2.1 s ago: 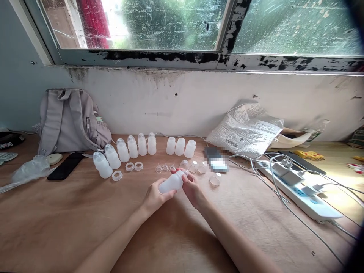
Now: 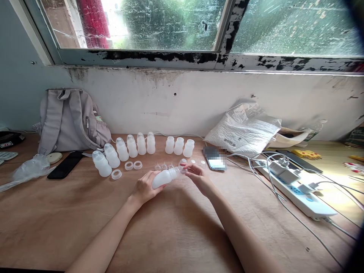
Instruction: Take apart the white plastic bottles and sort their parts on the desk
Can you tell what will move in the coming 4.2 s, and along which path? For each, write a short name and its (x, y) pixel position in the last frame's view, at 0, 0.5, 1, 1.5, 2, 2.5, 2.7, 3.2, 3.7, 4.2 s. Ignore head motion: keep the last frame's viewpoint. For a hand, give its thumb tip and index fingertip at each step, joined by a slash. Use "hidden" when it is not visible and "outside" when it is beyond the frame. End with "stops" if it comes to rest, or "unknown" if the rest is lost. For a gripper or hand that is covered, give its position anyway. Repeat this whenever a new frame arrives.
white plastic bottle: (162, 179) (162, 180) (163, 181) (163, 180) (163, 183) (162, 174) (166, 154) (160, 144) stops
white screw ring with teat: (173, 174) (174, 174) (175, 177) (175, 176) (174, 176) (173, 170) (177, 148) (161, 135) stops
clear bottle cap: (182, 170) (181, 172) (182, 175) (181, 174) (179, 175) (178, 169) (182, 146) (162, 132) stops
white screw ring: (138, 165) (138, 165) (138, 165) (138, 165) (138, 165) (138, 165) (138, 165) (137, 165) (145, 172) (151, 173)
left hand: (163, 185)/(161, 173) (165, 187)/(163, 175) (166, 190)/(165, 177) (165, 188)/(164, 175) (164, 188)/(163, 176) (163, 186)/(157, 167) (151, 173)/(145, 161) (145, 172)/(140, 163) (148, 175)/(146, 175) (149, 168)/(152, 173)
right hand: (186, 172)/(185, 170) (186, 172)/(186, 168) (187, 171)/(182, 167) (183, 174)/(179, 168) (181, 175)/(176, 170) (178, 166)/(177, 161) (176, 150)/(177, 143) (160, 137)/(159, 131) (158, 137)/(158, 132) (174, 169)/(173, 165)

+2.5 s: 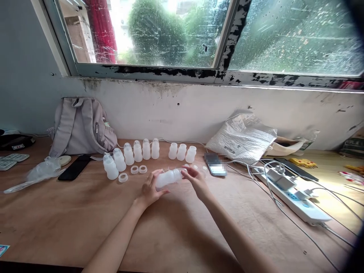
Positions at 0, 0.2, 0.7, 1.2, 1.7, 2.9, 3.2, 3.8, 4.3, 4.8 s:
white plastic bottle: (167, 178) (171, 159) (164, 150) stops
white screw ring with teat: (177, 174) (182, 155) (166, 142) stops
clear bottle cap: (183, 174) (186, 152) (167, 139) stops
white screw ring: (143, 169) (143, 169) (142, 169) (150, 176) (157, 177) (174, 188) (174, 187) (171, 189) (175, 188) (176, 189)
clear silicone teat: (174, 172) (174, 172) (174, 172) (174, 172) (174, 172) (174, 188) (174, 187) (171, 188) (175, 188) (176, 189)
left hand: (168, 189)/(163, 172) (157, 177)/(152, 165) (150, 176)/(145, 168) (153, 180)/(151, 179) (155, 172)/(158, 177) (172, 189)/(174, 182) (170, 187)/(172, 183) (170, 186)/(170, 185) (173, 192)/(176, 183) (172, 193)/(177, 184)
right hand: (183, 171)/(182, 167) (182, 156)/(182, 149) (165, 143)/(164, 138) (162, 143)/(163, 139) (177, 174)/(177, 171) (176, 185)/(174, 184) (176, 184)/(175, 185) (172, 186)/(172, 188) (175, 188)/(177, 188) (177, 189)/(179, 189)

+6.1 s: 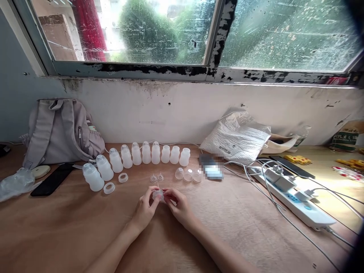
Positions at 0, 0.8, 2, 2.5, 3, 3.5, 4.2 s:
white screw ring: (158, 195) (154, 192) (155, 190) (156, 191) (155, 191) (153, 188) (147, 197)
clear silicone teat: (160, 195) (154, 191) (150, 188) (151, 188) (150, 189) (147, 184) (141, 192)
white plastic bottle: (166, 154) (164, 155) (169, 194) (169, 196) (168, 197) (167, 202) (159, 213)
left hand: (159, 197)/(160, 189) (153, 191)/(154, 188) (151, 187)/(152, 188) (151, 189)/(149, 179) (151, 188)/(151, 181) (162, 198)/(160, 188) (153, 190)/(156, 196)
right hand: (166, 197)/(163, 196) (166, 154)/(164, 151) (169, 200)/(167, 184) (167, 203)/(167, 188) (167, 204)/(166, 187) (174, 190)/(164, 198) (157, 209)/(157, 211)

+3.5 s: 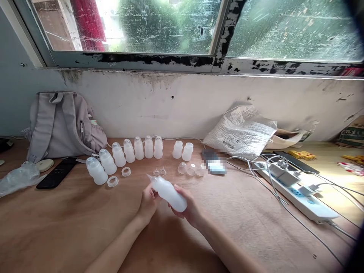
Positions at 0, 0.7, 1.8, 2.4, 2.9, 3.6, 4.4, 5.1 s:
white screw ring: (156, 183) (151, 191) (156, 175) (170, 185) (172, 187) (174, 191) (176, 148) (168, 141)
clear silicone teat: (151, 178) (145, 186) (157, 168) (174, 182) (177, 184) hidden hidden hidden
white plastic bottle: (172, 196) (164, 206) (153, 192) (162, 192) (162, 193) (164, 197) (170, 155) (167, 150)
clear bottle cap: (182, 168) (182, 168) (180, 176) (185, 177) (179, 183) (180, 188) (178, 144) (168, 138)
left hand: (166, 192)/(164, 183) (157, 185)/(160, 191) (161, 186)/(157, 180) (169, 198)/(163, 181) (169, 198)/(166, 184) (170, 202)/(168, 188) (150, 181)/(148, 172) (143, 180)/(141, 172)
right hand: (178, 184)/(168, 193) (161, 202)/(161, 204) (185, 171)/(180, 164) (191, 172)/(189, 174) (184, 178)/(185, 180) (180, 185)/(176, 183) (176, 148)/(176, 141) (168, 142)/(166, 136)

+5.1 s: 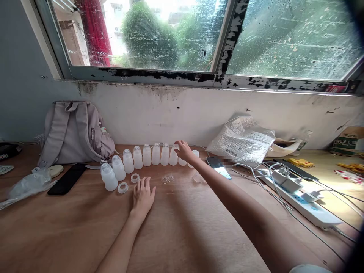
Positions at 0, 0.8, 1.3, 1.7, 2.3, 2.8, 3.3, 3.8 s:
white screw ring: (135, 178) (156, 189) (175, 196) (177, 194) (180, 200) (181, 200) (178, 204) (179, 198)
clear silicone teat: (171, 178) (177, 185) (178, 197) (178, 195) (180, 200) (181, 200) (178, 203) (179, 198)
left hand: (153, 186)/(151, 178) (159, 190)/(157, 180) (173, 193)/(176, 188) (174, 193)/(176, 187) (176, 194)/(180, 192) (178, 196)/(179, 195) (175, 201)/(177, 202) (178, 201)/(180, 192)
right hand: (176, 149)/(173, 144) (179, 185)/(177, 180) (182, 201)/(177, 195) (182, 205)/(174, 198) (182, 195)/(180, 192) (181, 194)/(181, 196) (177, 198)/(180, 202) (179, 197)/(182, 196)

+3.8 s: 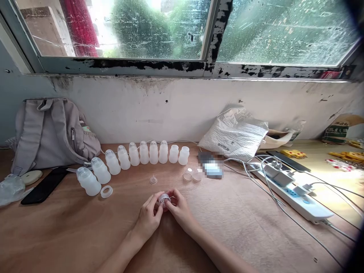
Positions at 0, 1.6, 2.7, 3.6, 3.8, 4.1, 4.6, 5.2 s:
white screw ring: (164, 200) (155, 198) (153, 190) (160, 192) (157, 194) (157, 195) (149, 200) (155, 189)
clear silicone teat: (164, 200) (155, 197) (150, 189) (154, 189) (152, 191) (151, 191) (144, 194) (152, 180)
white plastic bottle: (173, 154) (173, 154) (170, 197) (173, 198) (171, 200) (171, 207) (163, 215) (165, 205)
left hand: (163, 204)/(166, 193) (152, 198)/(159, 191) (148, 188)/(151, 187) (155, 193)/(155, 184) (152, 190)/(151, 183) (156, 194)/(155, 186) (154, 191)/(157, 188) (162, 197)/(164, 193)
right hand: (165, 199)/(168, 198) (173, 156)/(173, 148) (170, 205)/(171, 192) (171, 204)/(171, 196) (170, 206)/(170, 198) (169, 204)/(169, 206) (158, 225)/(162, 215) (170, 196)/(164, 197)

